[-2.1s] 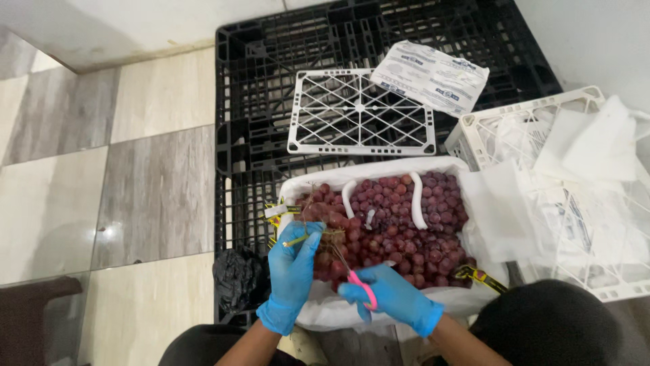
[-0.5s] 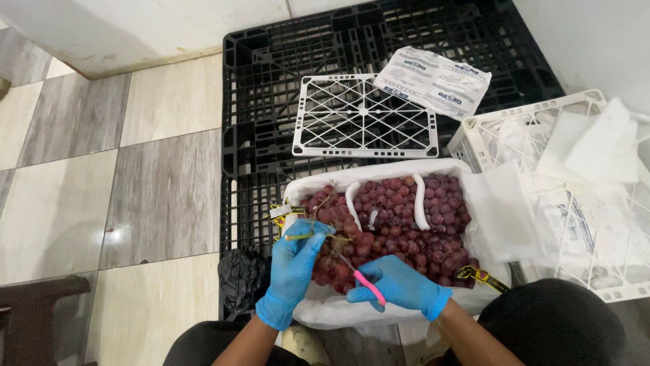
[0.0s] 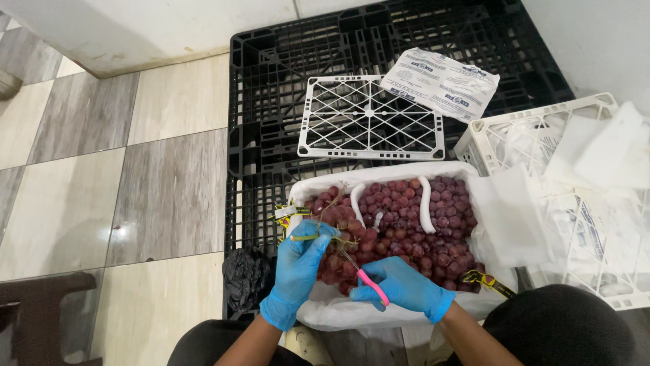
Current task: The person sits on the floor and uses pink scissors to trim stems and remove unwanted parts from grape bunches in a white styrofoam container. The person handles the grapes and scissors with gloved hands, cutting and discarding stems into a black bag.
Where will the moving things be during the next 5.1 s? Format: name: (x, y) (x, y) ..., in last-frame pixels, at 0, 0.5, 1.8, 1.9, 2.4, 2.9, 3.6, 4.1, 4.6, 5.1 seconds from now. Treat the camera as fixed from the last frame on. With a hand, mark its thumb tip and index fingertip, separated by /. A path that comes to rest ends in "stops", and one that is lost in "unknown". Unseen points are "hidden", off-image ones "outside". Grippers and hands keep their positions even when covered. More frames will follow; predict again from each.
pink-handled scissors: (362, 273) (363, 273) (353, 277) (351, 273) (360, 269) (352, 272) (358, 268) (361, 269) (358, 278) (368, 262)
bunch of red grapes: (340, 242) (342, 242) (327, 232) (328, 232) (329, 231) (334, 234) (337, 232) (331, 234) stops
left hand: (326, 238)/(331, 237) (328, 239)/(335, 237) (314, 227)/(314, 223) (314, 228)/(316, 225) (311, 225)/(312, 222) (320, 230)/(323, 226) (321, 228)/(323, 224) (313, 225)/(315, 221) stops
right hand: (353, 298)/(370, 301) (356, 296)/(374, 299) (344, 295)/(357, 300) (342, 292)/(356, 295) (355, 289)/(371, 275) (351, 294)/(367, 276) (356, 281)/(375, 271) (354, 291)/(376, 270) (355, 307)/(373, 283) (360, 286)/(379, 283)

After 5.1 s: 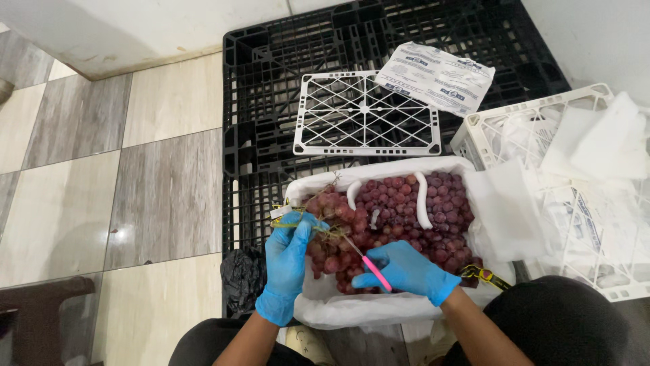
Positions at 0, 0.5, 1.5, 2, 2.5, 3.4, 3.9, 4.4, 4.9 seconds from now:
pink-handled scissors: (366, 259) (359, 265) (357, 248) (359, 250) (359, 250) (356, 249) (364, 257) (361, 263) (362, 265)
bunch of red grapes: (331, 235) (332, 240) (328, 236) (329, 238) (323, 233) (324, 240) (331, 247) (330, 251) (331, 245)
left hand: (306, 226)/(311, 220) (302, 225)/(308, 221) (297, 225)/(304, 219) (299, 226)/(307, 224) (287, 218)/(297, 216) (302, 228)/(310, 227) (306, 231)/(315, 234) (313, 236)/(319, 247) (309, 232)/(315, 237)
right hand: (357, 283)/(377, 280) (352, 291)/(379, 283) (346, 270)/(376, 273) (348, 273)/(378, 272) (349, 274)/(366, 278) (344, 273)/(367, 267) (355, 281)/(379, 273) (351, 288)/(376, 272) (351, 291)/(377, 284)

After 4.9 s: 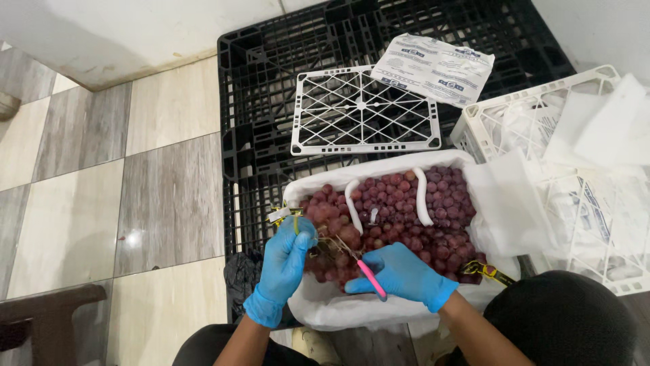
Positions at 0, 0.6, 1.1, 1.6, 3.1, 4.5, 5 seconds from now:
pink-handled scissors: (362, 264) (352, 261) (348, 258) (351, 262) (355, 272) (341, 275) (341, 271)
bunch of red grapes: (328, 246) (320, 249) (318, 248) (316, 245) (313, 257) (318, 264) (322, 261)
left hand: (305, 235)/(312, 238) (298, 235)/(307, 244) (288, 234)/(298, 249) (278, 229)/(292, 244) (274, 236)/(291, 247) (285, 249)/(289, 270) (288, 249)/(292, 269)
right hand: (351, 291)/(378, 283) (341, 282)/(370, 274) (336, 280)/(363, 273) (343, 289)/(370, 274) (354, 302)/(367, 295) (331, 305)/(362, 287) (331, 297)/(360, 289)

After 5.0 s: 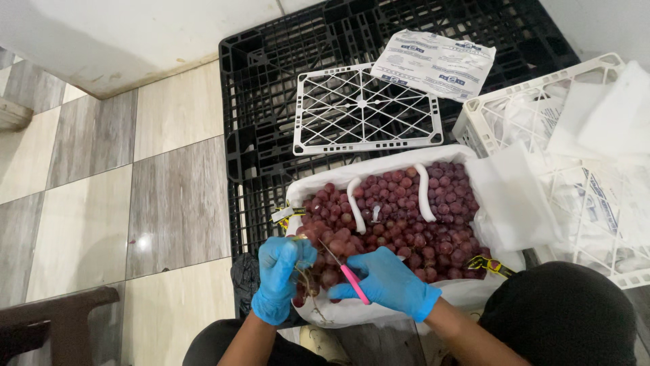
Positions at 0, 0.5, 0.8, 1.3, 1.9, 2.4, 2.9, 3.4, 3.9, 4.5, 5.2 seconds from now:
pink-handled scissors: (344, 268) (342, 285) (339, 277) (338, 270) (346, 273) (357, 275) (349, 277) (348, 262) (358, 261) (352, 284) (348, 276)
bunch of red grapes: (325, 259) (317, 258) (318, 255) (321, 257) (314, 258) (316, 258) (312, 257) (311, 260) (309, 258) (307, 260) (298, 254)
left hand: (291, 248)/(296, 268) (271, 242)/(281, 264) (272, 243)/(286, 262) (278, 245)/(291, 264) (263, 251)/(277, 270) (261, 249)/(275, 266) (254, 251)/(270, 268) (273, 261)/(280, 278) (258, 250)/(268, 269) (254, 251)/(267, 271) (231, 243)/(251, 260)
right hand: (335, 294)/(365, 286) (336, 307)/(348, 311) (331, 299)/(343, 302) (326, 289)/(351, 287) (339, 301)/(366, 291) (351, 304)/(371, 298) (342, 301)/(367, 294) (338, 288)/(365, 276) (349, 290)/(373, 276) (349, 316)/(373, 289) (341, 305)/(362, 296)

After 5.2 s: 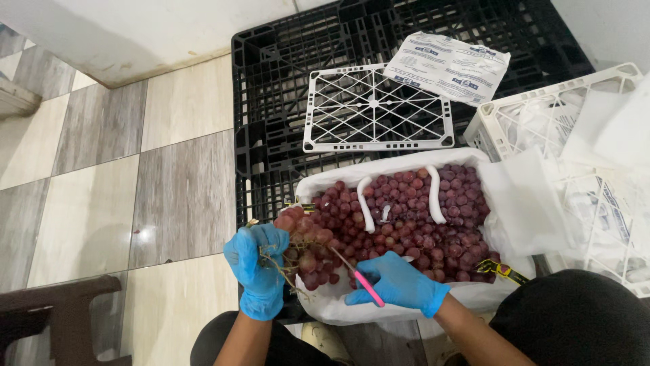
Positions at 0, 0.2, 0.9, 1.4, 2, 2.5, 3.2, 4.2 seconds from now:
left hand: (243, 234)/(262, 253) (247, 239)/(264, 258) (262, 244)/(272, 261) (250, 240)/(264, 258) (242, 233)/(260, 254) (220, 234)/(244, 257) (224, 237)/(245, 259) (227, 238)/(248, 262)
right hand: (349, 302)/(370, 295) (346, 305)/(365, 298) (338, 293)/(364, 282) (341, 292)/(355, 289) (339, 292)/(354, 288) (344, 307)/(356, 307) (344, 291)/(365, 283) (340, 284)/(343, 284)

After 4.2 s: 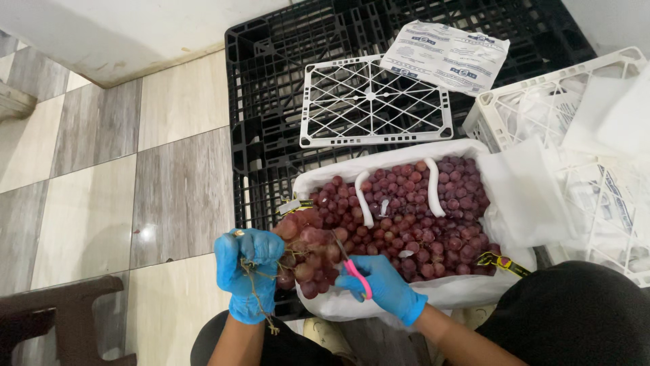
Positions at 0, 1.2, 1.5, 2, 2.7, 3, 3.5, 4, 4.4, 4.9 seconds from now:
pink-handled scissors: (349, 264) (358, 273) (365, 270) (366, 268) (366, 267) (351, 276) (346, 266) (349, 262) (360, 268) (365, 271)
bunch of red grapes: (308, 252) (317, 254) (320, 252) (319, 252) (308, 242) (318, 230) (321, 234) (329, 237) (324, 232) (319, 235)
left hand: (223, 236)/(245, 260) (284, 228)/(290, 258) (287, 228)/(292, 259) (285, 230)/(286, 261) (260, 210)/(271, 238) (272, 206)/(287, 217) (276, 208)/(293, 216) (284, 210)/(295, 230) (268, 208)/(282, 224) (254, 211)/(268, 229)
right hand: (340, 280)/(343, 280) (364, 288)/(375, 277) (367, 275)/(379, 271) (361, 295)/(386, 273) (362, 296)/(385, 284) (347, 296)/(350, 302) (341, 281)/(346, 289) (338, 279)/(347, 286) (352, 297)/(377, 285) (358, 299)/(385, 285)

